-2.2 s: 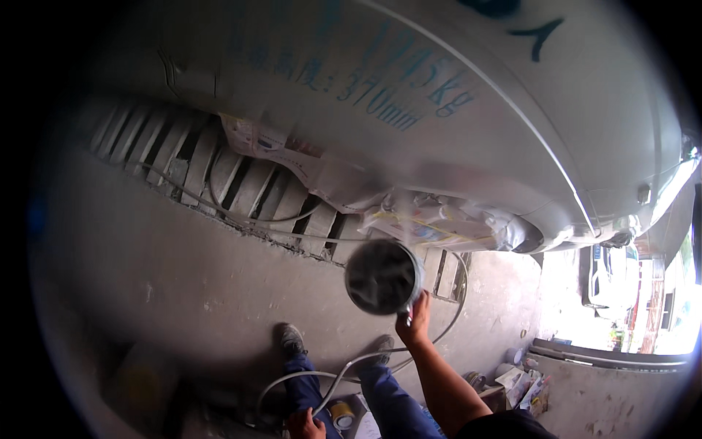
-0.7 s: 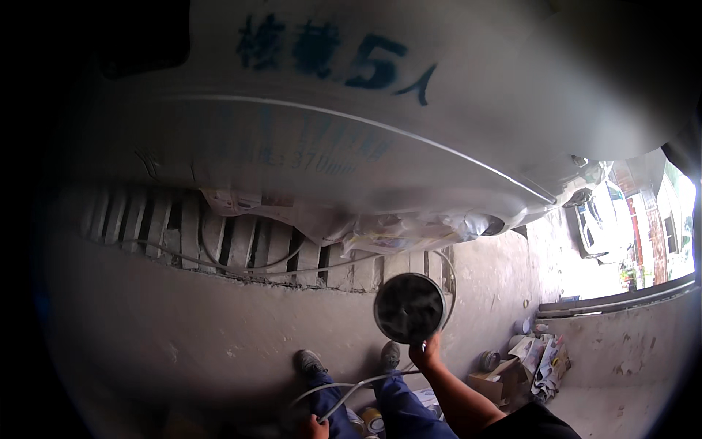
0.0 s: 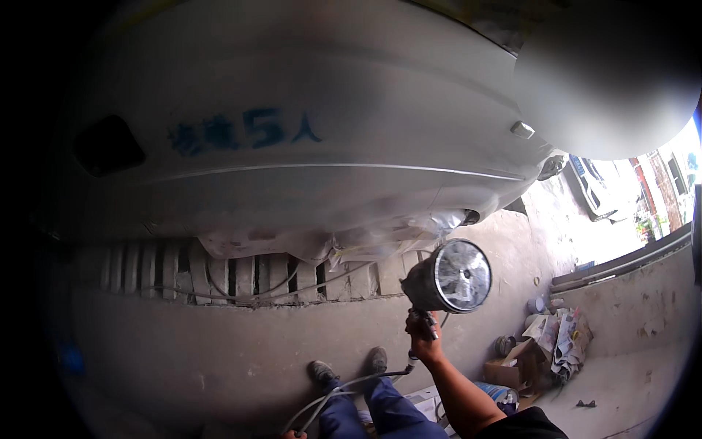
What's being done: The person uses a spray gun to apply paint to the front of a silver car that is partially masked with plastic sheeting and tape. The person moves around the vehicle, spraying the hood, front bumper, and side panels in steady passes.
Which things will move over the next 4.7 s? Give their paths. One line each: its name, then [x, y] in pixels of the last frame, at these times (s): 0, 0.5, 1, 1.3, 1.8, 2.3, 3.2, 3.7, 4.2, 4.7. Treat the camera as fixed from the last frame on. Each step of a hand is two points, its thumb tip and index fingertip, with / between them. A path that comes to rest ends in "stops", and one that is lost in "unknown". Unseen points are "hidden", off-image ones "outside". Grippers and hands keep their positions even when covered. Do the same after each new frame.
paint spray gun with cup: [441, 283] [482, 293] [459, 294] [500, 303] [483, 282] [462, 302] [516, 270] [483, 293] [558, 282] [546, 265]
gray air hose: [349, 385] [357, 385] [357, 382] [364, 381] [351, 377] [346, 381] [352, 360] [348, 363] [349, 346] [330, 338]
left hand: [305, 433]/[297, 432] [310, 430]/[304, 422] [309, 433]/[301, 432] [310, 430]/[301, 428] [307, 433]/[299, 434] [306, 433]/[298, 434] [308, 428]/[302, 429] [313, 424]/[300, 423] [289, 406]/[273, 403] [277, 402]/[264, 400]
right hand: [410, 322]/[415, 311] [450, 323]/[454, 318] [432, 321]/[432, 318] [463, 322]/[465, 319] [449, 307]/[451, 303] [428, 326]/[428, 321] [480, 295]/[477, 294] [454, 311]/[454, 310] [515, 288]/[509, 288] [499, 293]/[501, 289]

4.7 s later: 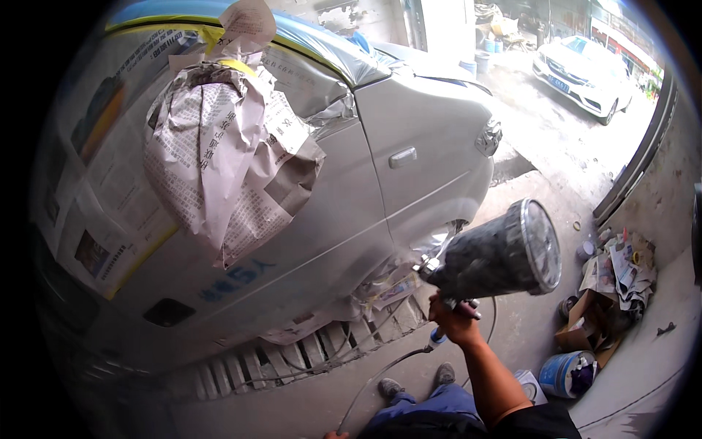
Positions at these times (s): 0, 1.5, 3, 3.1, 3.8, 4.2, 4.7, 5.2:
paint spray gun with cup: [480, 263] [462, 236] [496, 310] [495, 311] [517, 331] [549, 320] [597, 288] [582, 241]
gray air hose: [378, 374] [383, 375] [402, 390] [401, 391] [413, 384] [441, 369] [479, 329] [492, 314]
left hand: [347, 433]/[339, 435] [352, 429]/[342, 434] [359, 422]/[354, 421] [359, 422]/[354, 420] [353, 418]/[350, 417] [382, 407]/[377, 408] [437, 359]/[427, 361] [455, 359]/[447, 362]
right hand: [434, 310]/[435, 307] [429, 303]/[422, 294] [460, 341]/[462, 335] [459, 343]/[461, 336] [480, 353]/[481, 343] [518, 339]/[516, 338] [571, 302]/[570, 295] [564, 259]/[559, 258]

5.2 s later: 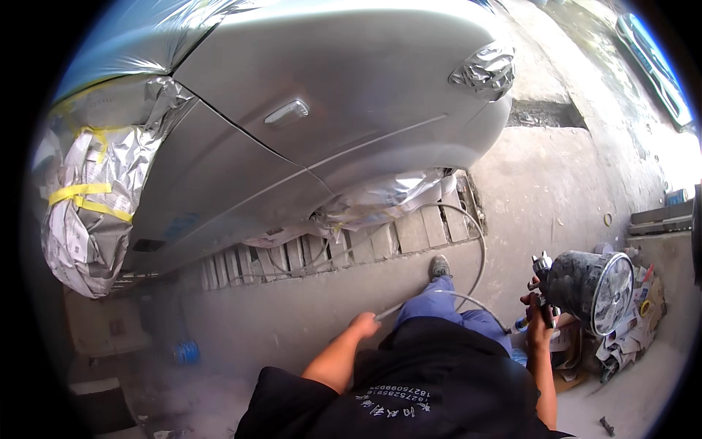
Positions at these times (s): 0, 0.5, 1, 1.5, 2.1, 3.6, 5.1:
paint spray gun with cup: [573, 290] [586, 237] [592, 221] [583, 225] [587, 231] [563, 244] [597, 197]
gray air hose: [444, 292] [455, 291] [482, 306] [482, 310] [482, 303] [485, 299] [520, 284]
left hand: [381, 324]/[375, 323] [411, 337]/[405, 339] [454, 366]/[447, 369] [452, 364]/[441, 365] [442, 356]/[433, 353] [431, 355]/[424, 354] [495, 341]/[480, 347]
right hand: [535, 297]/[532, 290] [554, 254]/[553, 241] [571, 253]/[568, 242] [564, 261]/[561, 259] [567, 262]/[565, 265] [547, 274]/[543, 270] [590, 232]/[590, 229]

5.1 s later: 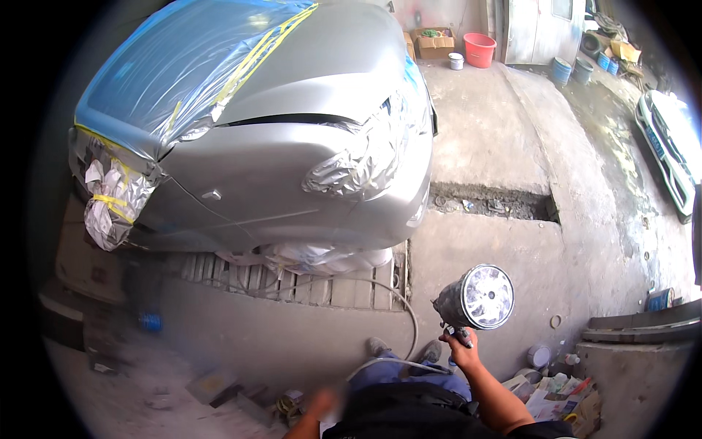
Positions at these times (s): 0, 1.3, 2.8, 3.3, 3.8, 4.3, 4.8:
paint spray gun with cup: [469, 304] [552, 201] [526, 40] [504, 41] [512, 39] [522, 53] [505, 54]
gray air hose: [389, 360] [458, 303] [503, 223] [520, 191] [525, 177] [517, 132] [502, 117]
silver car hood: [324, 71] [324, 71] [324, 71] [324, 71] [324, 71] [324, 71] [341, 65]
left hand: [343, 395]/[334, 395] [413, 363]/[401, 367] [528, 260]/[526, 266] [525, 199]/[518, 199] [535, 181]/[529, 185] [491, 152]/[480, 157] [415, 64]/[399, 69]
right hand: [446, 336]/[447, 333] [534, 230]/[532, 231] [526, 64]/[513, 68] [510, 71]/[499, 74] [516, 62]/[503, 63] [526, 77]/[510, 80] [503, 76]/[496, 80]

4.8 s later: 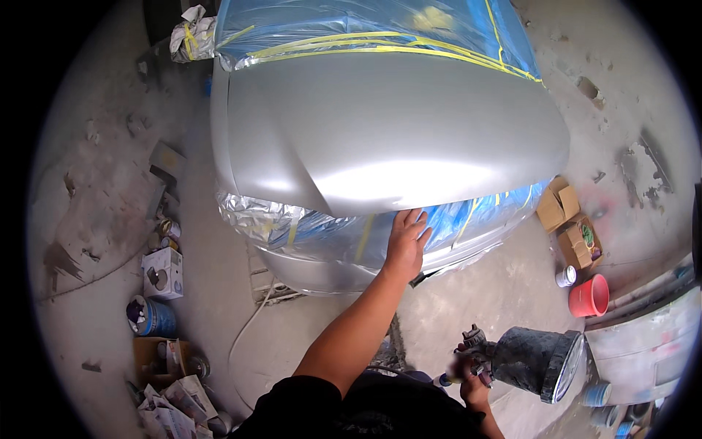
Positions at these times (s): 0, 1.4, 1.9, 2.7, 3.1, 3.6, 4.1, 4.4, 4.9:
paint spray gun with cup: [518, 360] [345, 141] [329, 99] [333, 98] [351, 82] [342, 195] [426, 265] [480, 338] [506, 333]
gray air hose: [384, 370] [329, 362] [323, 348] [308, 351] [321, 356] [358, 389] [334, 422] [412, 351] [259, 371]
silver car hood: [400, 134] outside outside outside outside outside [476, 20] [434, 110] [411, 131]
right hand: [468, 366]/[462, 354] [361, 235]/[358, 230] [337, 186]/[337, 185] [332, 181]/[334, 176] [340, 161]/[342, 162] [379, 272]/[379, 270] [434, 326]/[424, 316] [456, 343]/[449, 335] [472, 343]/[466, 335]

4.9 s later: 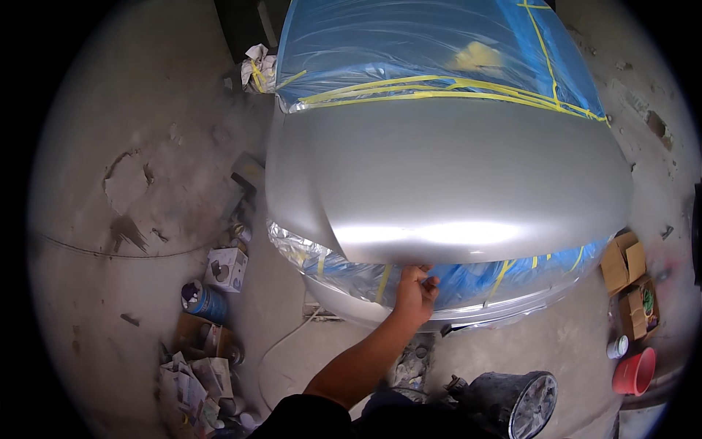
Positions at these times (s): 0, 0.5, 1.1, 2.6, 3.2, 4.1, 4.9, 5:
paint spray gun with cup: [505, 406] [504, 380] [506, 428] outside [243, 404] [195, 351] [243, 320] [240, 316]
gray air hose: [263, 368] [369, 377] [389, 416] [272, 366] [266, 320] [249, 304] [240, 302] [241, 303]
silver car hood: [455, 181] [431, 171] [431, 171] [431, 171] [431, 171] [431, 171] hidden hidden
left hand: [424, 274]/[424, 261] [420, 344]/[421, 352] [389, 422]/[399, 418] [233, 351]/[233, 353] [229, 304]/[227, 304] [225, 282]/[226, 279] [217, 290]/[220, 285] [216, 289]/[220, 283]
right hand: [465, 407]/[465, 397] [443, 386]/[444, 369] [413, 426]/[429, 390] [287, 408]/[309, 403] [247, 349]/[267, 353] [209, 323]/[216, 327] [236, 308]/[241, 305] [238, 305]/[242, 303]

